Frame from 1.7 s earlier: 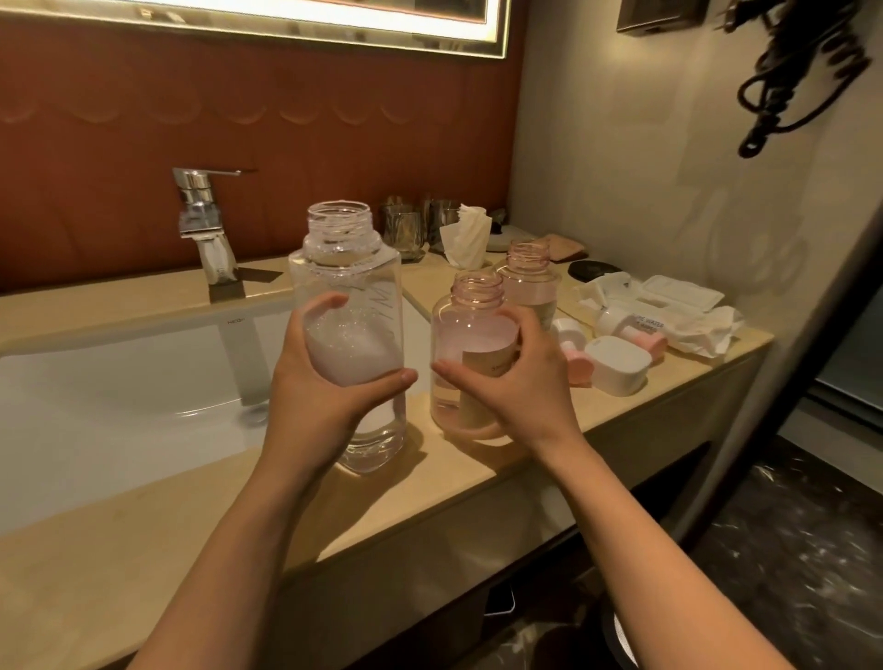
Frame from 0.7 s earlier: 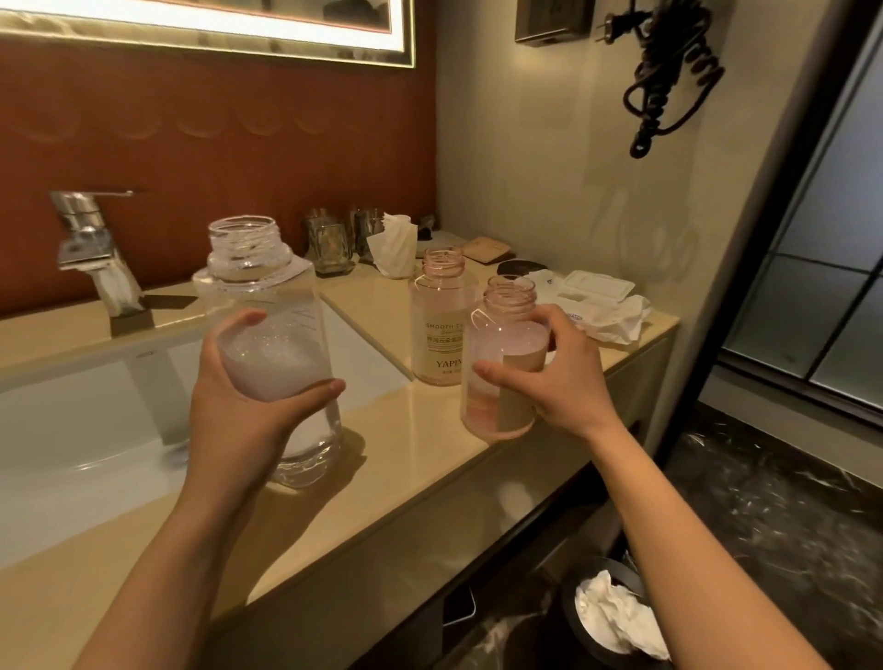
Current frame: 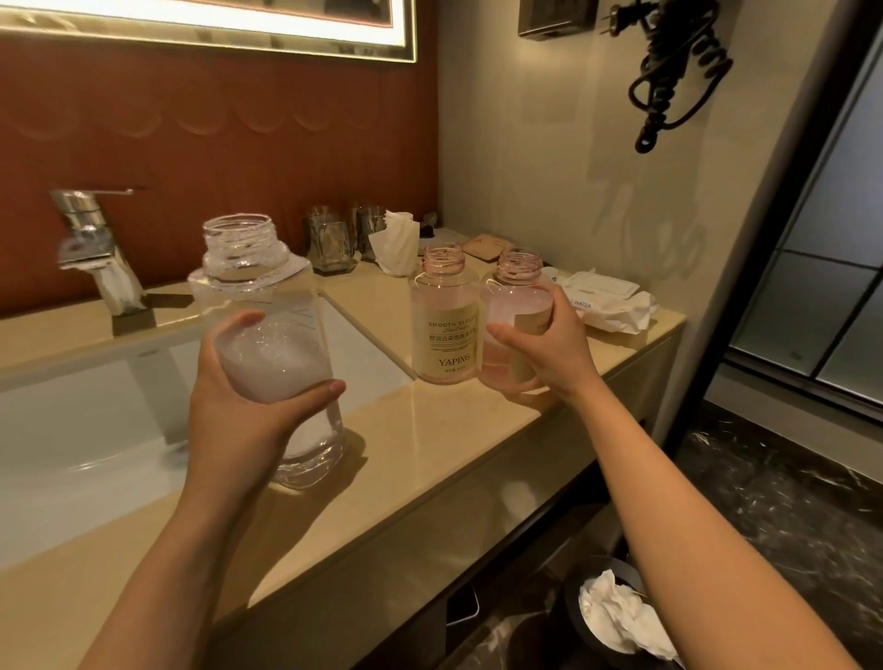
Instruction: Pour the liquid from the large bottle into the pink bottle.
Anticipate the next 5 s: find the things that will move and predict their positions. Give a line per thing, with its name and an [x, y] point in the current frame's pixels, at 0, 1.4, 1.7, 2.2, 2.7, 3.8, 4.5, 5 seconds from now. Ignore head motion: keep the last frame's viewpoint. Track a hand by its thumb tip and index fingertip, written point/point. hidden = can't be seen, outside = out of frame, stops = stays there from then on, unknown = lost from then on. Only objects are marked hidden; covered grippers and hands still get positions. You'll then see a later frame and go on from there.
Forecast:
large clear bottle: [266, 352] [274, 357] [274, 359] [244, 305] [246, 289] [237, 289] [233, 282] [231, 280]
pink labeled bottle: [446, 316] [414, 356] [414, 358] [413, 362] [414, 369] stops
left hand: [339, 389]/[256, 306] [342, 381]/[257, 306] [343, 383]/[258, 305] [302, 352]/[228, 267] [266, 342]/[231, 236] [249, 327]/[263, 233] [245, 311]/[265, 227] [239, 304]/[265, 221]
right hand: [488, 325]/[528, 275] [376, 324]/[407, 263] [394, 348]/[441, 265] [388, 383]/[424, 314] [390, 392]/[418, 324] [392, 396]/[419, 321] [384, 408]/[421, 309] [386, 409]/[418, 314]

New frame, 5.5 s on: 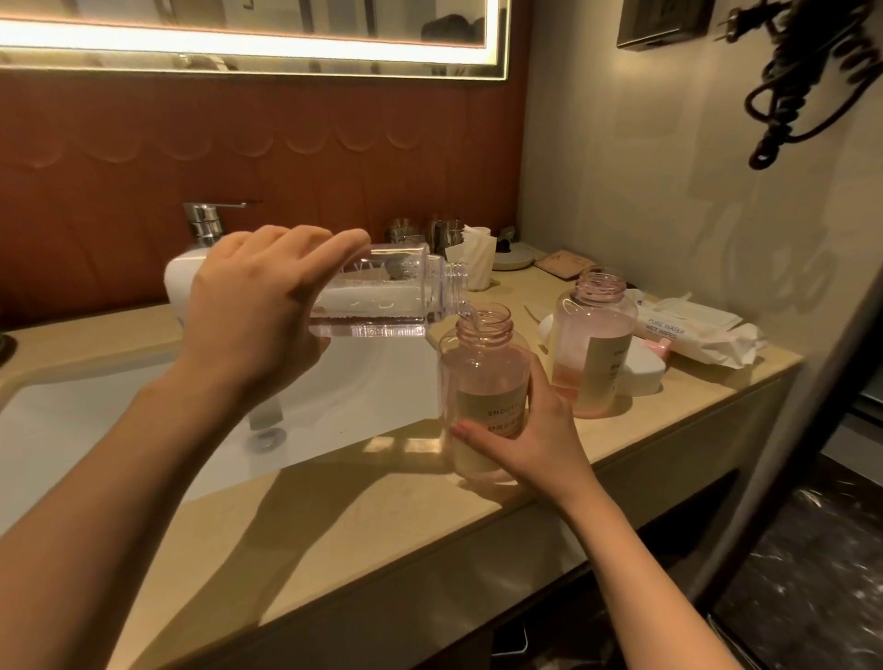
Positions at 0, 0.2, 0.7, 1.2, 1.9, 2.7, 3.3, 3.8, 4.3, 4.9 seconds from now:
large clear bottle: [317, 290] [317, 289] [317, 289] [317, 286] [315, 285] [316, 280] [316, 281] [316, 279] [314, 274] [314, 270]
left hand: [322, 311]/[355, 237] [320, 309]/[355, 238] [318, 309]/[354, 237] [323, 309]/[354, 231] [322, 307]/[353, 231] [321, 301]/[359, 222] [319, 305]/[358, 227] [313, 296]/[358, 221] [316, 289]/[358, 218] [310, 281]/[360, 211]

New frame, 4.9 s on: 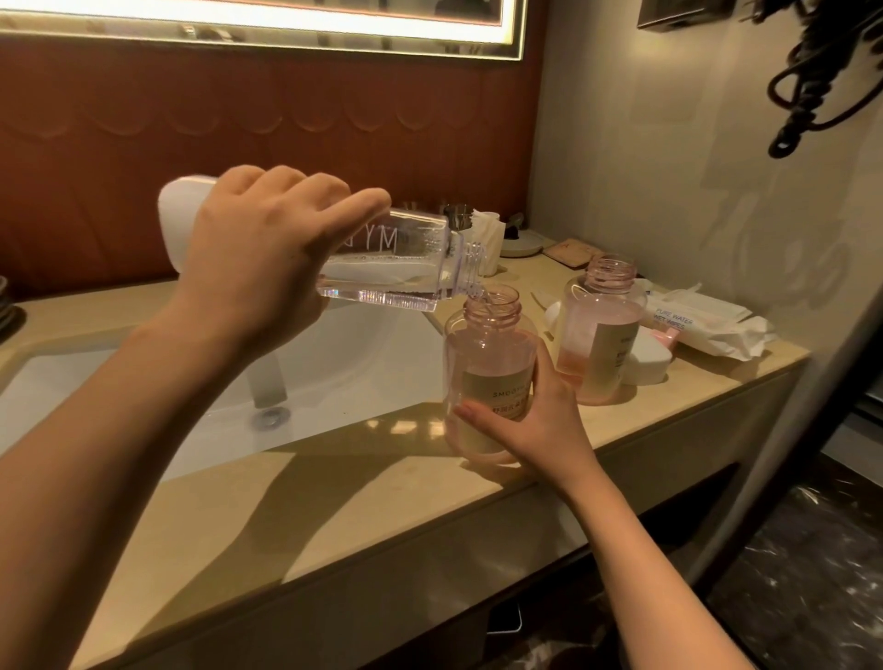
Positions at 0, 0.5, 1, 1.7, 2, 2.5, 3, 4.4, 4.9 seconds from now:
large clear bottle: [323, 246] [322, 243] [322, 241] [324, 238] [324, 236] [326, 230] [327, 226] [346, 167] [382, 137]
left hand: [318, 258]/[371, 187] [326, 262]/[374, 186] [323, 258]/[373, 184] [319, 251]/[378, 184] [319, 248]/[378, 180] [316, 239]/[380, 175] [316, 235]/[385, 171] [359, 175]/[440, 134] [385, 170]/[477, 132]

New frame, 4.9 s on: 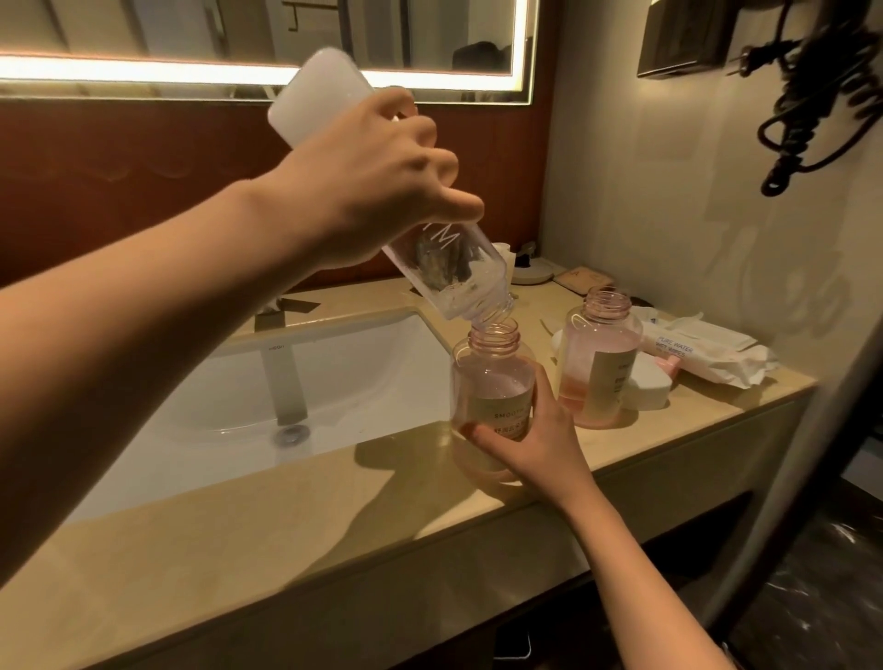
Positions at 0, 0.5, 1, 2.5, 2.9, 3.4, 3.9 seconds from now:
large clear bottle: [397, 191] [429, 173] [421, 180] [383, 343] [383, 369] [421, 366] [420, 364]
pink labeled bottle: [494, 401] [493, 399] [494, 400] [503, 385] [510, 379] stops
left hand: [399, 217]/[479, 185] [407, 202]/[499, 192] [407, 206]/[489, 193] [423, 400]/[379, 315] [441, 398]/[383, 326] [478, 395]/[416, 328] [477, 392]/[414, 329]
right hand: [462, 426]/[499, 350] [457, 428]/[499, 349] [456, 428]/[499, 349] [463, 406]/[515, 351] [466, 389]/[543, 337] [508, 382]/[556, 341] [649, 396]/[667, 348]

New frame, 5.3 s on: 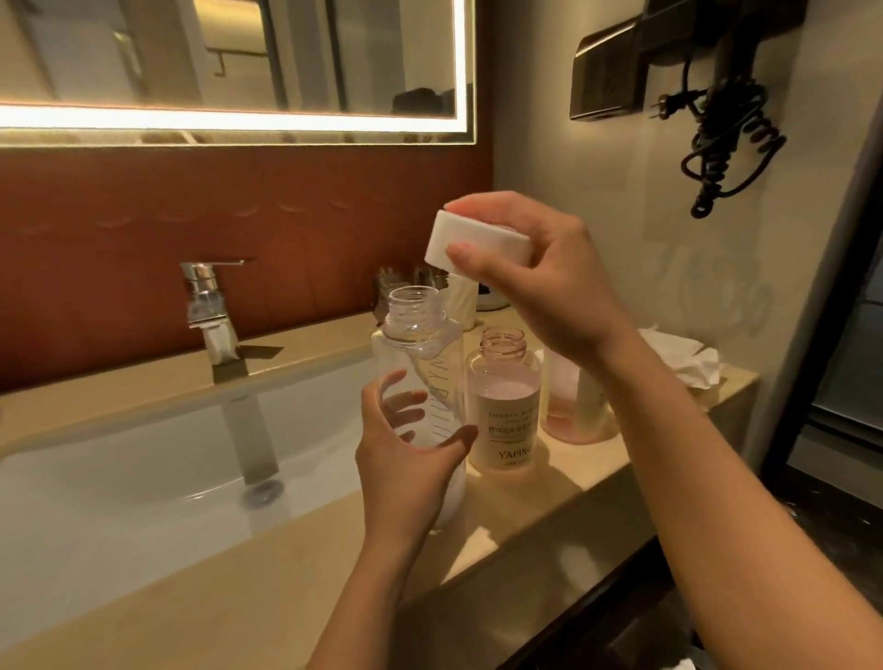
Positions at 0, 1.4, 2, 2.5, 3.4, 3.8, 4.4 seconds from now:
large clear bottle: [421, 407] [422, 404] [423, 407] [422, 406] [421, 407] [422, 408] [451, 263]
white square bottle cap: [477, 246] [411, 308] [414, 308] [411, 310] [410, 310] [411, 307] [457, 167]
left hand: [478, 428]/[408, 364] [477, 427]/[407, 366] [479, 425]/[408, 364] [480, 424]/[406, 363] [485, 431]/[406, 367] [477, 429]/[397, 370] [490, 359]/[390, 286]
right hand: [445, 246]/[448, 204] [398, 275]/[385, 248] [386, 341]/[360, 271] [354, 306]/[372, 289] [368, 285]/[394, 208] [380, 393]/[445, 260] [428, 225]/[466, 139]

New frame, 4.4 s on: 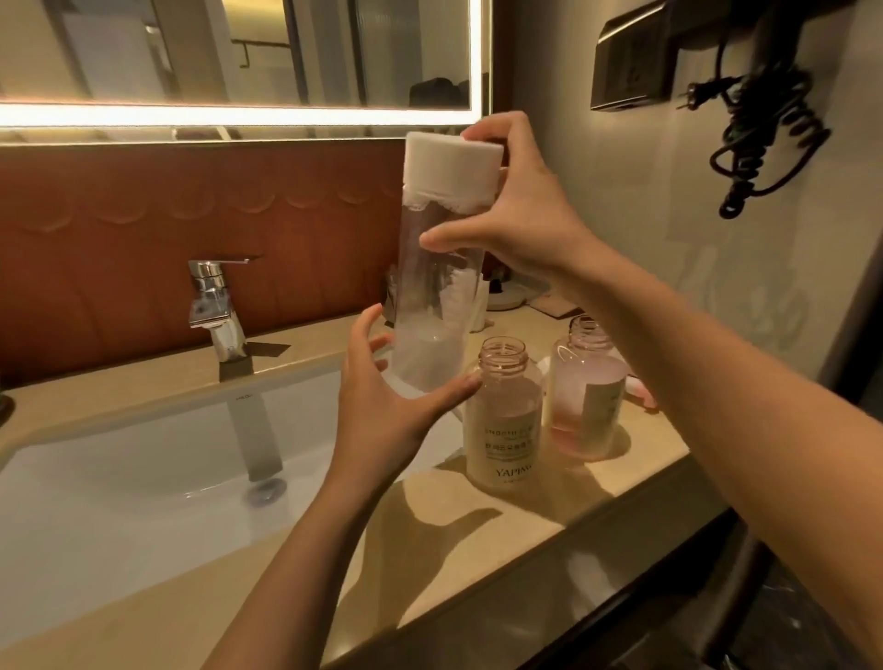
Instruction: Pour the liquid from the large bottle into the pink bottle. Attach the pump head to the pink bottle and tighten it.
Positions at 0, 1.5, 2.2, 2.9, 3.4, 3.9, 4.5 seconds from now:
large clear bottle: [441, 273] [499, 299] stops
white square bottle cap: [453, 169] [501, 252] stops
pink and white pump head: [636, 391] [636, 391] [638, 394] [661, 287] [630, 228] [503, 277] [494, 333]
left hand: [483, 376]/[384, 293] [547, 452]/[488, 382] stops
right hand: [422, 230]/[466, 136] [619, 351]/[620, 329] [629, 384]/[626, 365] [630, 309]/[645, 251] [624, 232]/[599, 209] [523, 302]/[478, 299] [525, 365]/[468, 349]

